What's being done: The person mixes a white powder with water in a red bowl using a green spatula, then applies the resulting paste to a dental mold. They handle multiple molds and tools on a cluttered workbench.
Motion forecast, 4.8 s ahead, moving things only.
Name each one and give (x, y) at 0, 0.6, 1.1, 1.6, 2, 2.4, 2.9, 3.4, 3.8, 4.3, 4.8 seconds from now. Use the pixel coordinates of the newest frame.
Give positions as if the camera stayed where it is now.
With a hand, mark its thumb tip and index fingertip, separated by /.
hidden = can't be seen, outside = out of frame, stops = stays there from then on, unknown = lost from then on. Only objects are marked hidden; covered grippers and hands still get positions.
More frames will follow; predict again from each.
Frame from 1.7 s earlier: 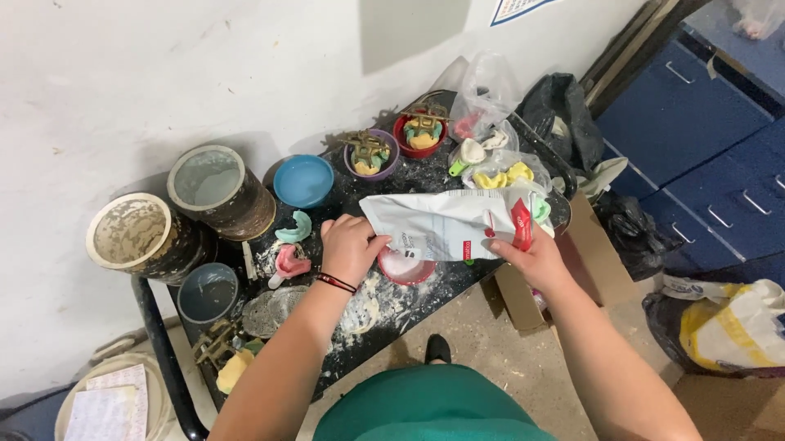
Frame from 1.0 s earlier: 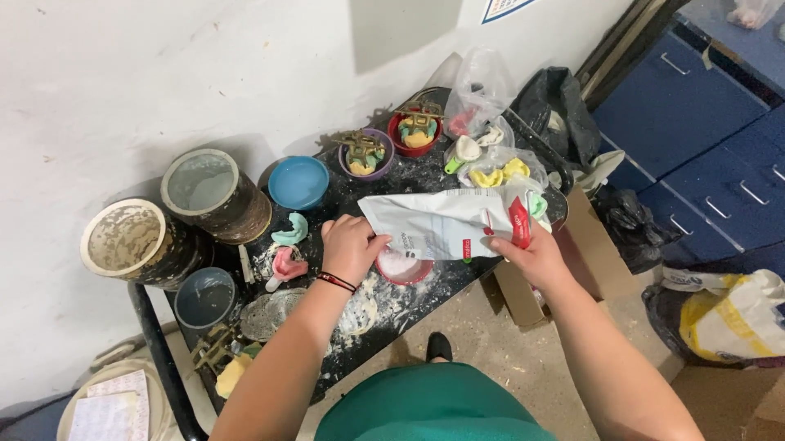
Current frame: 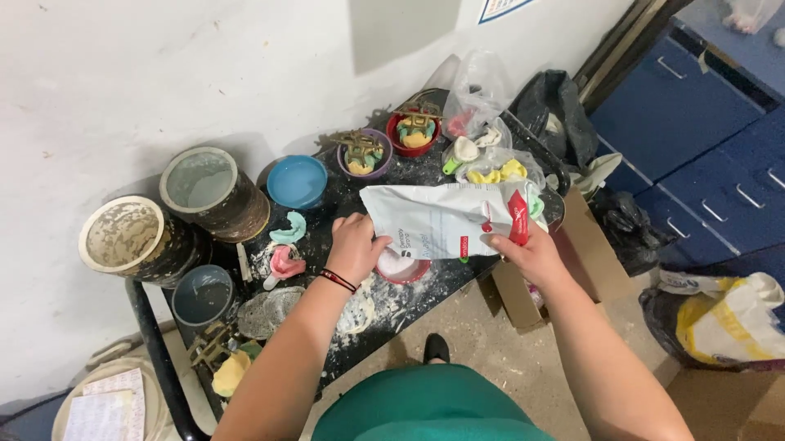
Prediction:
white powder pouch with red markings: (446, 220) (445, 216) (443, 213) (446, 217) (442, 213) (442, 214) (439, 211) (440, 214) (450, 210) (502, 226) (555, 110)
left hand: (389, 239)/(377, 226) (389, 235)/(375, 229) (390, 236)/(375, 230) (390, 236)/(375, 230) (389, 235)/(375, 229) (387, 235)/(373, 230) (386, 236)/(371, 232) (389, 234)/(374, 229) (389, 227)/(377, 221) (462, 188)/(471, 180) (525, 47)/(535, 49)
right hand: (488, 235)/(500, 231) (484, 233)/(500, 230) (482, 231)/(497, 225) (486, 233)/(501, 229) (484, 233)/(498, 232) (484, 230)/(499, 229) (483, 226)/(498, 224) (485, 226)/(500, 228) (491, 231)/(499, 229) (487, 276)/(477, 278) (536, 270)/(521, 264)

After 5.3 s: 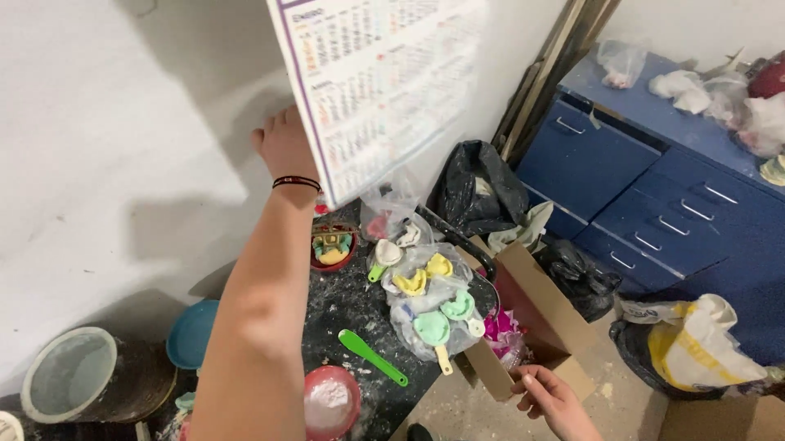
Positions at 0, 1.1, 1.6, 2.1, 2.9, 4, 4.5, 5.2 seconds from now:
red mixing bowl: (329, 402) (308, 422) outside outside (280, 437) outside outside outside
bright blue bowl: (194, 334) (194, 334) (194, 340) (202, 362) (283, 420) (264, 435) (215, 371) (185, 358)
left hand: (308, 128)/(306, 132) outside/(248, 434) outside outside outside/(253, 435) outside/(253, 438) outside outside
right hand: (528, 369)/(515, 375) (330, 400)/(324, 398) (217, 369)/(221, 331) (239, 382)/(246, 367) outside/(342, 422) outside/(338, 426) (257, 387)/(270, 371) (278, 376)/(282, 333)

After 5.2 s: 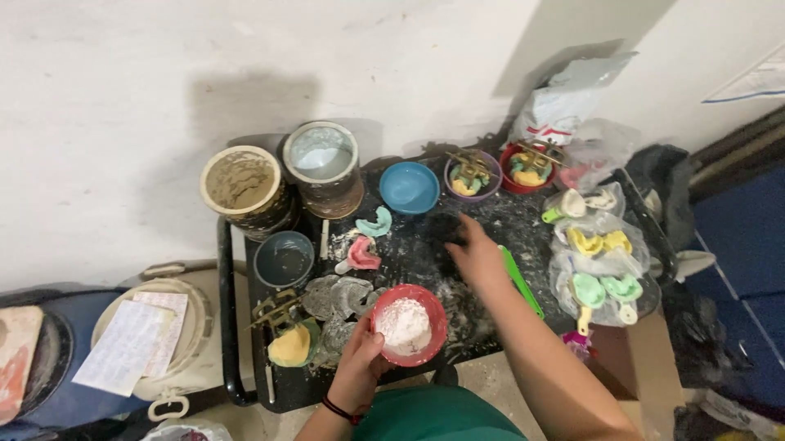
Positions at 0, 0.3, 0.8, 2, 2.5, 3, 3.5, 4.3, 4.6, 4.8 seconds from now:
red mixing bowl: (408, 325) (424, 311) (458, 303) (458, 317) (462, 314) (460, 315) (463, 314) (453, 311) (456, 313) (459, 314)
green spatula: (521, 283) (514, 278) (487, 296) (465, 331) (482, 315) (466, 331) (483, 312) (480, 332) (487, 318) (488, 313)
left hand: (381, 331)/(385, 305) (399, 323)/(400, 294) (431, 292)/(444, 273) (436, 287)/(457, 287) (435, 284)/(461, 285) (440, 285)/(458, 288) (442, 280)/(464, 285) (433, 276)/(456, 281) (436, 278)/(457, 284) (443, 280)/(463, 287)
right hand: (449, 249)/(464, 219) (521, 300)/(534, 305) (531, 298)/(512, 292) (500, 317)/(495, 326) (506, 299)/(502, 308) (495, 317)/(492, 326) (509, 301)/(508, 313) (503, 321)/(501, 331) (502, 309)/(502, 317) (487, 314)/(488, 324)

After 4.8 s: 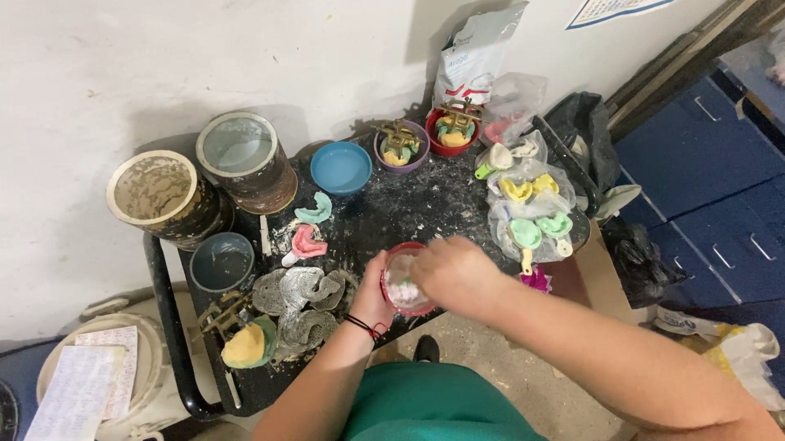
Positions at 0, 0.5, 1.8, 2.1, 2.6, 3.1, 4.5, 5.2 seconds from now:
red mixing bowl: (408, 279) (409, 276) (410, 250) (407, 246) (409, 258) (390, 262) (469, 256) (433, 249)
green spatula: (419, 265) (419, 254) (420, 262) (432, 242) (439, 232) (427, 260) (485, 301) (463, 220)
left hand: (386, 250)/(409, 253) (386, 249)/(403, 245) (395, 239)/(396, 218) (403, 246)/(398, 218) (409, 251)/(405, 224) (380, 251)/(373, 237) (467, 251)/(440, 220) (436, 247)/(429, 214)
right hand: (430, 272)/(433, 281) (433, 257)/(447, 260) (437, 268)/(453, 267) (437, 255)/(460, 257) (448, 241)/(463, 238) (430, 274)/(441, 265) (493, 308)/(475, 280) (471, 228)/(467, 214)

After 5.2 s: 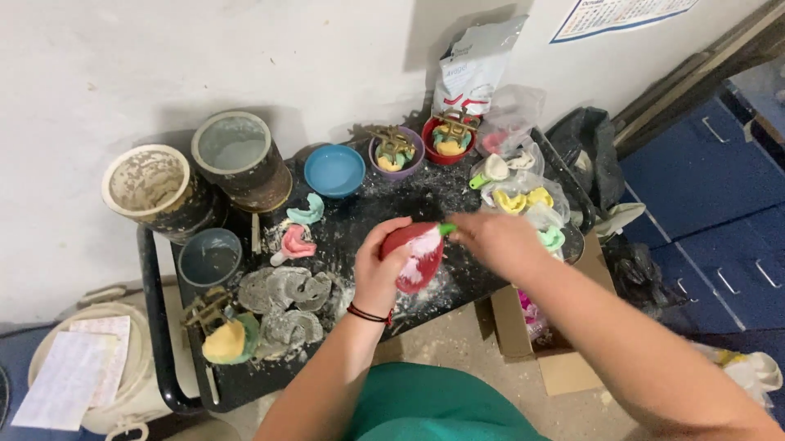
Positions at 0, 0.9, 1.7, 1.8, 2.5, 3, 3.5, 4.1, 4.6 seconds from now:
red mixing bowl: (413, 256) (394, 244) (404, 256) (405, 247) (416, 263) (423, 266) (408, 262) stops
green spatula: (446, 229) (403, 285) (436, 251) (412, 265) (453, 231) (458, 235) (425, 299) (420, 270) (456, 232)
left hand: (416, 254)/(412, 221) (379, 258)/(369, 224) (398, 249)/(395, 218) (401, 250)/(390, 214) (419, 265)/(413, 227) (418, 260)/(400, 234) (399, 285)/(377, 244) (409, 250)/(404, 217) (412, 252)/(407, 219)
right hand: (454, 237)/(451, 223) (411, 283)/(404, 300) (457, 269)/(434, 249) (438, 294)/(419, 262) (467, 242)/(454, 224) (476, 246)/(463, 229) (429, 303)/(419, 304) (437, 295)/(421, 277) (460, 247)/(455, 222)

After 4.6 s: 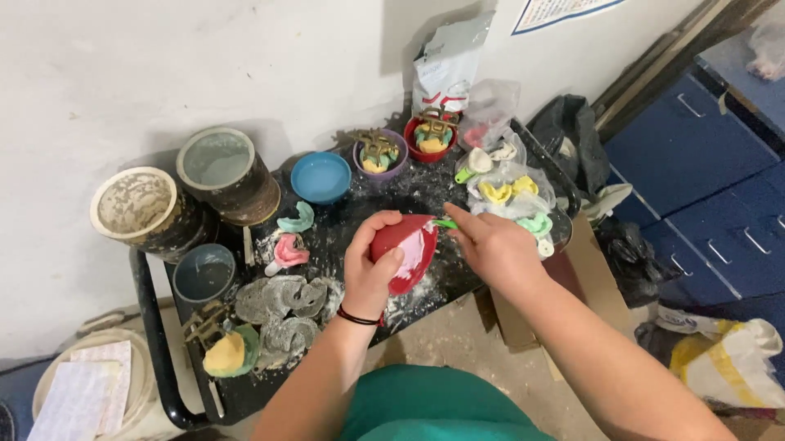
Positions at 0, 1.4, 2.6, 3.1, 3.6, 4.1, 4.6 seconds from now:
red mixing bowl: (405, 254) (400, 242) (389, 254) (421, 261) (423, 250) stops
green spatula: (445, 224) (429, 262) (460, 268) (449, 238) (442, 233) (431, 237) (410, 265)
left hand: (403, 247)/(396, 215) (396, 240)/(370, 221) (374, 237)/(372, 225) (424, 265)/(420, 223) (418, 241)/(414, 216) (398, 226)/(412, 208) (398, 219)/(414, 207)
right hand: (451, 238)/(444, 214) (438, 268)/(426, 258) (476, 283)/(471, 276) (464, 238)/(456, 225) (473, 238)/(466, 230) (463, 264)/(449, 254) (448, 289)/(431, 267)

